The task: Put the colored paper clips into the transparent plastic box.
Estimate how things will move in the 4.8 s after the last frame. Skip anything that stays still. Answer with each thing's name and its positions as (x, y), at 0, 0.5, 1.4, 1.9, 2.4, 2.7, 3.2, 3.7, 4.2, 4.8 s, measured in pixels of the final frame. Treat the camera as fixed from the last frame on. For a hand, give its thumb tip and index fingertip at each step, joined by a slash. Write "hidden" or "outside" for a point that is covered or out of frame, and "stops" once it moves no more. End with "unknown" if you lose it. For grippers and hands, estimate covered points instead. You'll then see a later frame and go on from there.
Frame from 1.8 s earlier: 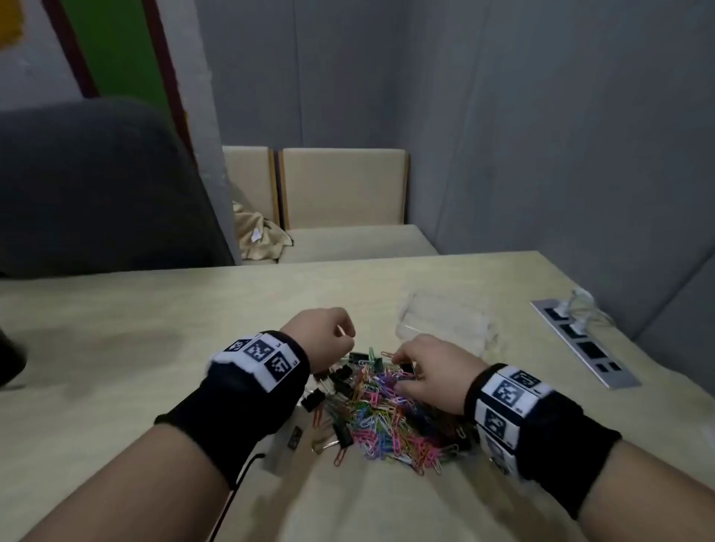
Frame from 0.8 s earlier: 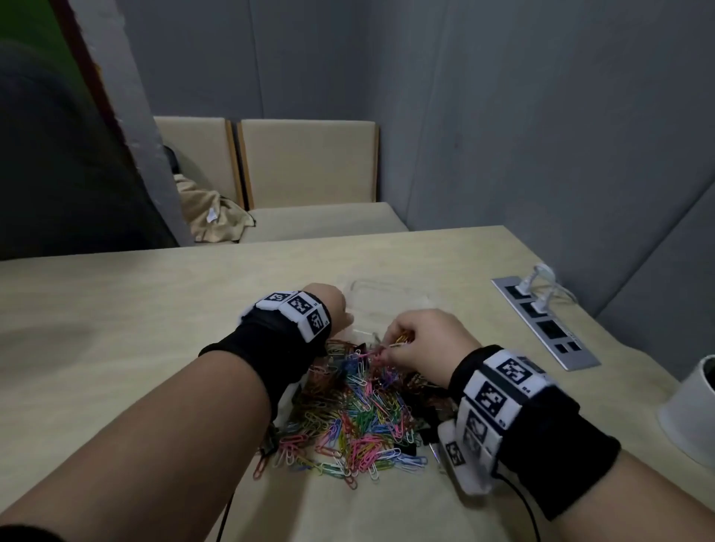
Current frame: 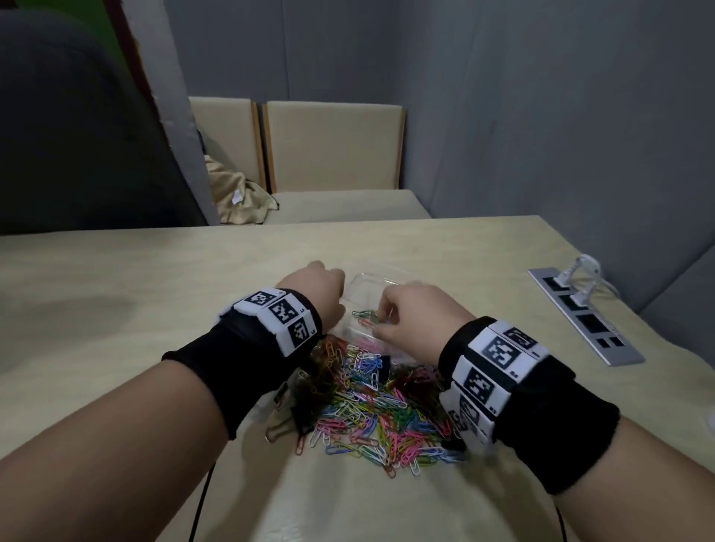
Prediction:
pinch of colored paper clips: hidden hidden hidden hidden (370, 355) (373, 305) hidden hidden hidden hidden
handful of colored paper clips: hidden hidden hidden hidden hidden hidden hidden (339, 367) (328, 380) (316, 386)
left hand: (339, 301)/(333, 293) (345, 404)/(349, 380) (370, 296)/(363, 288) (339, 305)/(332, 309) (336, 324)/(321, 325) (332, 328)/(321, 325) (329, 314)/(333, 316) (316, 316)/(332, 337) (324, 334)/(344, 356) (309, 341)/(329, 359)
right hand: (370, 326)/(380, 320) (390, 399)/(391, 378) (401, 299)/(403, 286) (357, 403)/(339, 376) (366, 365)/(365, 356) (369, 310)/(369, 300) (329, 426)/(334, 377) (362, 377)/(357, 378) (354, 370)/(359, 350) (386, 393)/(368, 390)

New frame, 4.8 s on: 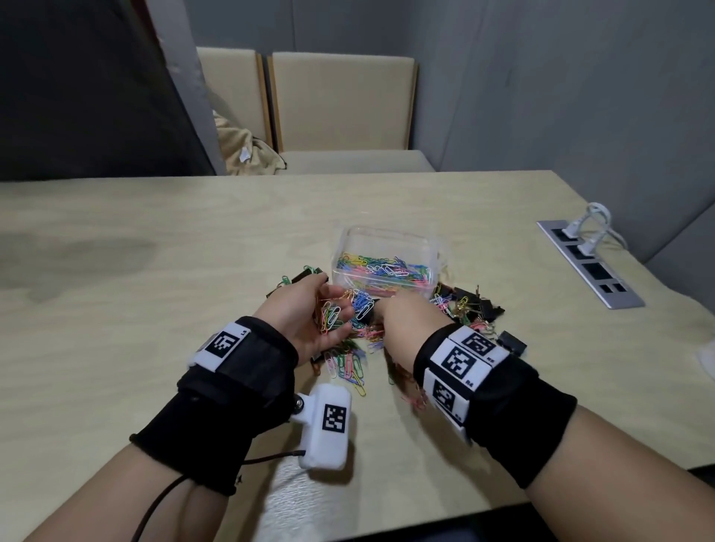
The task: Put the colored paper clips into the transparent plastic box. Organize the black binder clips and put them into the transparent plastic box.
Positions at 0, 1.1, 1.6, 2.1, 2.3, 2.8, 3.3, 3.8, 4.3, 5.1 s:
handful of colored paper clips: (331, 315) (298, 306) (302, 308) (337, 310) (342, 288) (386, 234) hidden hidden hidden hidden
left hand: (324, 275)/(343, 290) (307, 274)/(313, 276) (319, 280)/(325, 283) (340, 270)/(354, 284) (344, 264)/(354, 269) (383, 207)/(380, 226) (384, 250)/(391, 244) (316, 276)/(324, 279) (312, 286)/(317, 289) (324, 288)/(329, 300)
right hand: (396, 323)/(379, 322) (359, 317)/(351, 297) (361, 313)/(351, 315) (332, 266)/(332, 262) (378, 242)/(360, 237) (417, 256)/(404, 257) (393, 290)/(392, 280) (319, 425)/(305, 415) (326, 393)/(315, 386) (369, 312)/(363, 313)

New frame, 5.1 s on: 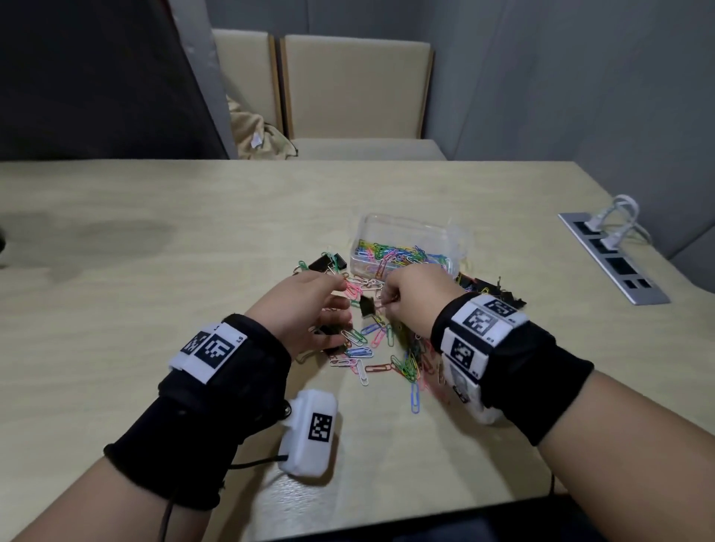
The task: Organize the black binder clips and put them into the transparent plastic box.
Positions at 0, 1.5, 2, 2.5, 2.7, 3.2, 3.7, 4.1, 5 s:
handful of colored paper clips: hidden hidden (306, 296) (277, 298) (285, 302) (296, 303) (291, 304) (246, 296) (214, 301)
black binder clip: (334, 344) (334, 344) (334, 344) (334, 344) (334, 344) (334, 344) (334, 344) (318, 327) (310, 295)
left hand: (345, 275)/(350, 287) (296, 256)/(320, 275) (300, 256)/(328, 277) (280, 262)/(299, 274) (289, 265)/(309, 279) (302, 263)/(323, 283) (291, 268)/(306, 284) (251, 254)/(265, 275) (224, 257)/(237, 280)
right hand: (389, 301)/(382, 301) (344, 292)/(341, 290) (312, 263)/(304, 268) (359, 308)/(345, 314) (347, 336)/(338, 305) (358, 293)/(345, 292) (323, 278)/(312, 267) (309, 339)/(307, 321) (262, 393)/(256, 392)

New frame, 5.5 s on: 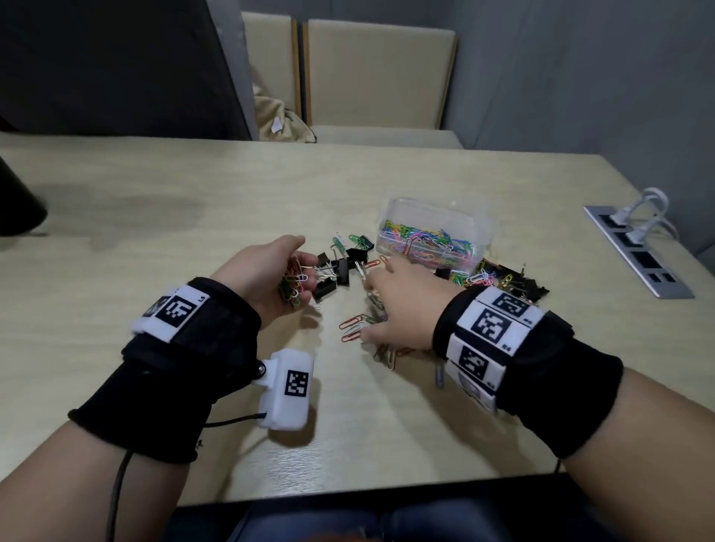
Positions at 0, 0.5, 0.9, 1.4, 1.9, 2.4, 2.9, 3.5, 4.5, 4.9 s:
handful of colored paper clips: (294, 282) (334, 289) (360, 291) (345, 285) (352, 285) (396, 209) hidden hidden hidden hidden
black binder clip: hidden hidden hidden (412, 293) (399, 282) (402, 280) stops
left hand: (305, 238)/(317, 262) (345, 245)/(356, 272) (362, 242)/(385, 270) (350, 247)/(367, 267) (362, 249)/(374, 271) (399, 170)/(410, 191) (435, 165)/(436, 192) (358, 334)/(357, 299) (366, 274)/(363, 266) (375, 256)/(372, 277)
right hand: (361, 335)/(364, 293) (387, 297)/(379, 299) (363, 271)/(359, 269) (389, 336)/(414, 307) (419, 301)/(408, 301) (451, 217)/(450, 214) (450, 221)/(436, 219) (421, 223)/(411, 226) (374, 340)/(372, 306) (410, 305)/(397, 305)

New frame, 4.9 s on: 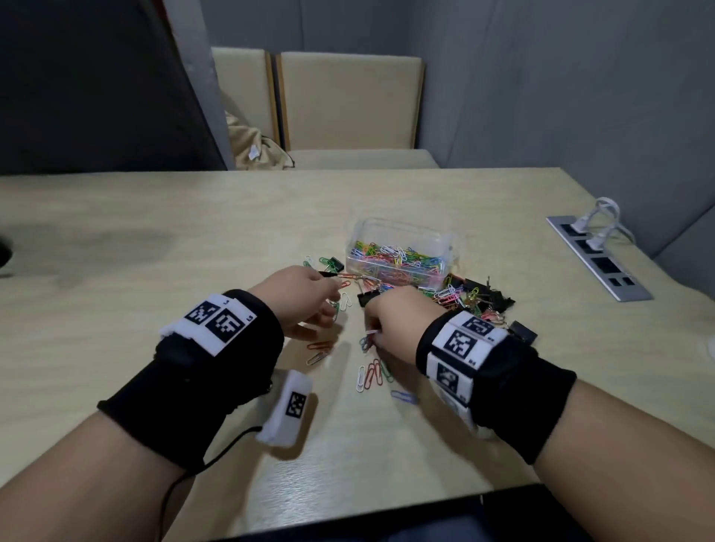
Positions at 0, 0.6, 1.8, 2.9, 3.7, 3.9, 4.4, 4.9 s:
handful of colored paper clips: hidden (298, 312) (325, 322) (365, 325) (360, 324) (359, 324) (374, 316) (346, 311)
left hand: (340, 278)/(339, 300) (312, 277)/(320, 291) (346, 282)/(350, 306) (371, 296)/(379, 310) (368, 290)/(376, 308) (367, 293)/(374, 309) (382, 280)/(396, 293) (347, 280)/(357, 292)
right hand: (377, 325)/(366, 325) (348, 286)/(332, 286) (372, 363)/(381, 320) (449, 305)/(452, 309) (431, 310)/(413, 301) (440, 307)/(430, 307) (387, 284)/(378, 291) (378, 320)/(380, 304)

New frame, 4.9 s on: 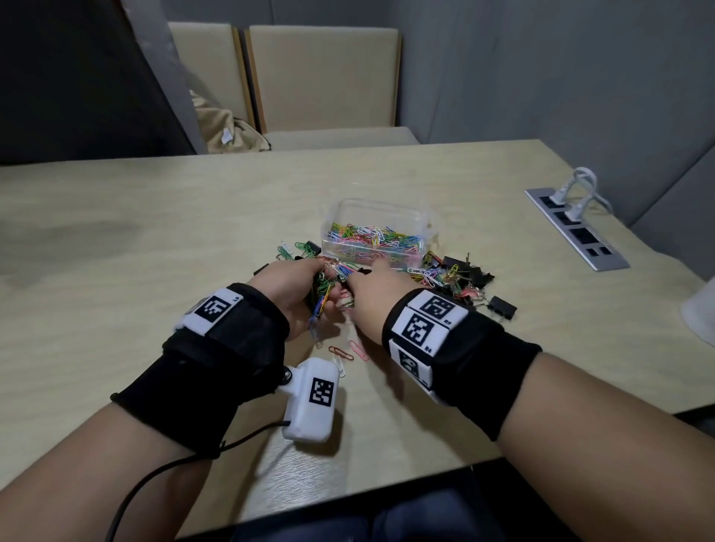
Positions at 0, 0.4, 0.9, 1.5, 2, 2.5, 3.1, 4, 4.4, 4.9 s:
handful of colored paper clips: (322, 295) (320, 300) (334, 290) (358, 195) hidden hidden hidden hidden hidden hidden
black binder clip: hidden hidden hidden hidden hidden (304, 265) (308, 249) (270, 304) stops
black binder clip: hidden hidden hidden hidden hidden hidden hidden (364, 266) (327, 258) (260, 265)
left hand: (322, 263)/(331, 276) (321, 272)/(330, 281) (350, 256)/(355, 271) (347, 165)/(352, 184) (367, 202)/(374, 203) (297, 287)/(291, 290) (294, 281)/(304, 273) (258, 267)/(260, 259) (226, 284)/(222, 284) (221, 292)/(224, 272)
right hand: (356, 303)/(358, 287) (387, 280)/(385, 286) (345, 257)/(344, 263) (398, 252)/(396, 248) (392, 250)/(387, 244) (368, 281)/(365, 284) (357, 279)/(352, 267) (362, 281)/(352, 261) (320, 266)/(316, 251) (263, 254)/(274, 238)

